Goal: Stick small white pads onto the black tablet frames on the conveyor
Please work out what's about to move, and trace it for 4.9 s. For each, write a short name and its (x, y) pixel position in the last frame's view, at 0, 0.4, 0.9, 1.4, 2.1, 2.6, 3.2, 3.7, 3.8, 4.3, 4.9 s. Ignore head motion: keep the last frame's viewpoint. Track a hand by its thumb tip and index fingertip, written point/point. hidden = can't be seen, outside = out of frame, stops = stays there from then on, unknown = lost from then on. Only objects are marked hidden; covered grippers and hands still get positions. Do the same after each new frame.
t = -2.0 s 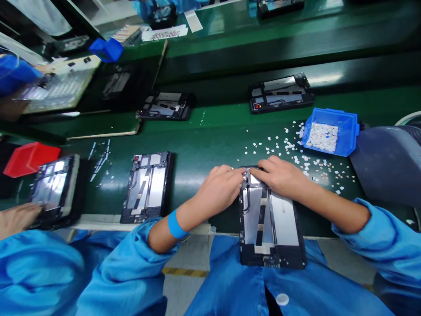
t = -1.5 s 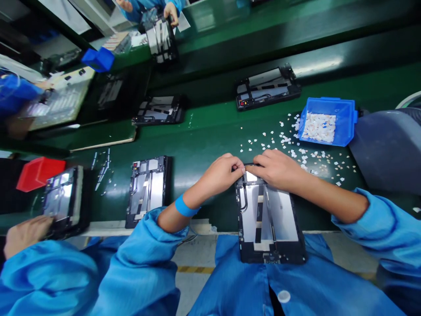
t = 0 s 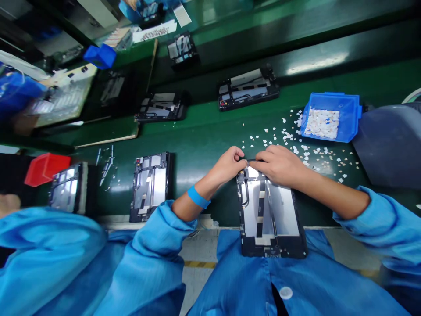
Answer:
black tablet frame: (270, 211) (270, 209) (197, 181) (137, 185) stops
black tablet frame: (247, 89) (247, 89) (247, 89) (214, 90) (262, 207) (266, 210) stops
left hand: (244, 164)/(244, 158) (238, 172)/(232, 155) (172, 182)/(165, 162) (119, 175)/(109, 164) (240, 198)/(248, 188) (235, 171)/(240, 164) (233, 169)/(238, 164) (235, 174)/(239, 171) (237, 176)/(238, 167) (239, 178)/(242, 180) (238, 174)/(236, 173)
right hand: (259, 166)/(251, 166) (276, 163)/(266, 157) (244, 137)/(249, 140) (230, 89)/(237, 84) outside/(264, 289) (277, 194)/(268, 191) (243, 165)/(237, 167) (243, 170)/(239, 169) (244, 170)/(240, 169) (246, 174)/(242, 176) (316, 135)/(313, 136)

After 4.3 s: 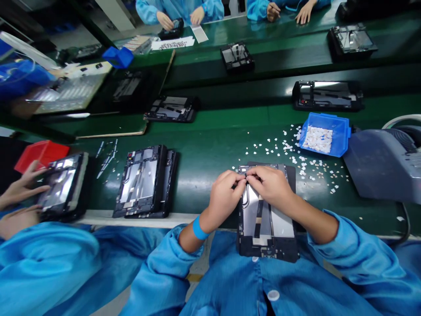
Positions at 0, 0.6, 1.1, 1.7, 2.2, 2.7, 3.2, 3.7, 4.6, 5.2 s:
left hand: (243, 180)/(245, 182) (242, 176)/(240, 176) (242, 181)/(243, 181) (239, 178)/(240, 178) (235, 177)/(242, 170) (237, 176)/(243, 171) (238, 175)/(243, 170) (236, 176)/(242, 171) (235, 177)/(243, 170) (231, 177)/(244, 170)
right hand: (250, 177)/(245, 178) (313, 147)/(310, 148) (252, 178)/(251, 183) (301, 150)/(297, 151) (251, 166)/(252, 172) (251, 167)/(253, 173) (252, 166)/(254, 172) (250, 165)/(253, 171) (256, 176)/(246, 172) (253, 177)/(244, 174)

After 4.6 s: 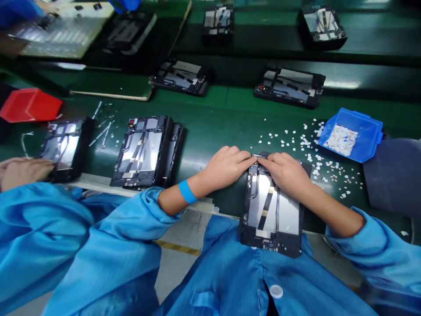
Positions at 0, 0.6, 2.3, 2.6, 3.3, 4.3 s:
black tablet frame: (273, 204) (273, 204) hidden hidden (288, 211) (275, 206)
small white pad: hidden hidden hidden hidden (361, 176) (270, 163)
right hand: (269, 167)/(258, 161) (265, 168)/(255, 163) (327, 194)/(323, 191) (315, 181)/(309, 180) (353, 179)/(357, 177) (273, 172)/(264, 168)

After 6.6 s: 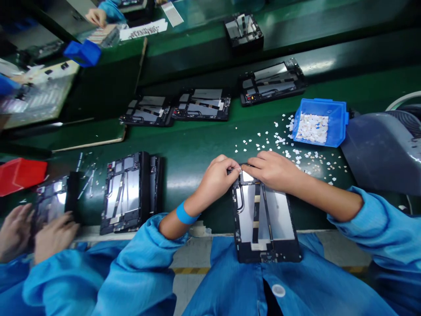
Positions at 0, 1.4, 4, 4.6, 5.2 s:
black tablet frame: (148, 111) (148, 111) (141, 107) (242, 201) hidden
black tablet frame: (202, 104) (202, 104) (194, 108) (277, 199) hidden
black tablet frame: (272, 82) (272, 82) (187, 87) (295, 144) (253, 224)
left hand: (237, 169)/(238, 172) (238, 169)/(235, 163) (134, 103)/(139, 109) (218, 197)/(217, 188) (212, 214)/(229, 192)
right hand: (253, 171)/(244, 170) (253, 172)/(245, 170) (209, 91)/(214, 91) (344, 196)/(327, 187) outside

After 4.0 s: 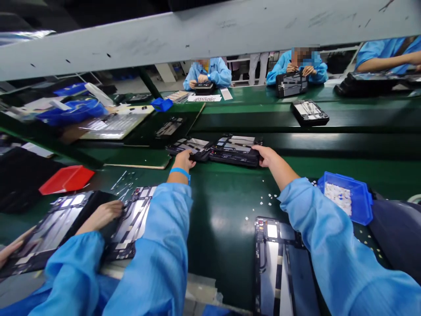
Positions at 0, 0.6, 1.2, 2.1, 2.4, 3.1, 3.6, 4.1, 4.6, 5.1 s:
black tablet frame: (191, 148) (275, 267) hidden hidden hidden hidden hidden hidden hidden hidden
black tablet frame: (234, 158) (331, 269) hidden hidden hidden hidden hidden hidden hidden hidden
black tablet frame: (237, 146) (335, 217) (288, 299) (302, 298) stops
left hand: (189, 146)/(190, 149) (252, 253)/(250, 242) (245, 274)/(257, 248) (267, 221)/(270, 219) (263, 223)/(269, 226) (263, 231)/(267, 234) (264, 237)/(269, 239) (267, 233)/(260, 233) (266, 238)/(267, 239) (268, 236)/(263, 238)
right hand: (249, 149)/(252, 149) (399, 291)/(375, 273) outside outside/(340, 261) (284, 229)/(272, 226) (274, 228)/(270, 230) (285, 227)/(284, 234) (304, 224)/(299, 224) (278, 232)/(276, 239) (298, 224)/(298, 231)

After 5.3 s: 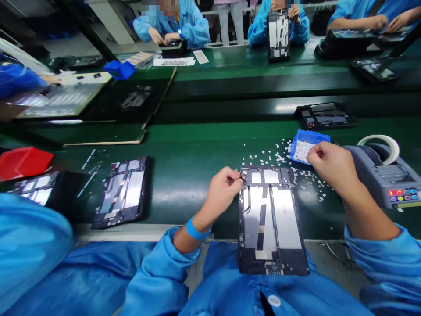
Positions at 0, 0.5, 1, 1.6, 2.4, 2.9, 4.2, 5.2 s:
left hand: (242, 180)/(237, 182) (232, 178)/(238, 175) (236, 179)/(241, 174) (236, 180)/(242, 174) (231, 178)/(245, 173) (233, 181)/(245, 174) (274, 180)/(270, 180) (241, 175)/(242, 179)
right hand: (309, 156)/(310, 161) (252, 167)/(256, 177) (250, 170)/(256, 177) (249, 170)/(256, 177) (256, 179)/(247, 180) (270, 182)/(255, 178) (274, 186)/(268, 188) (260, 176)/(252, 172)

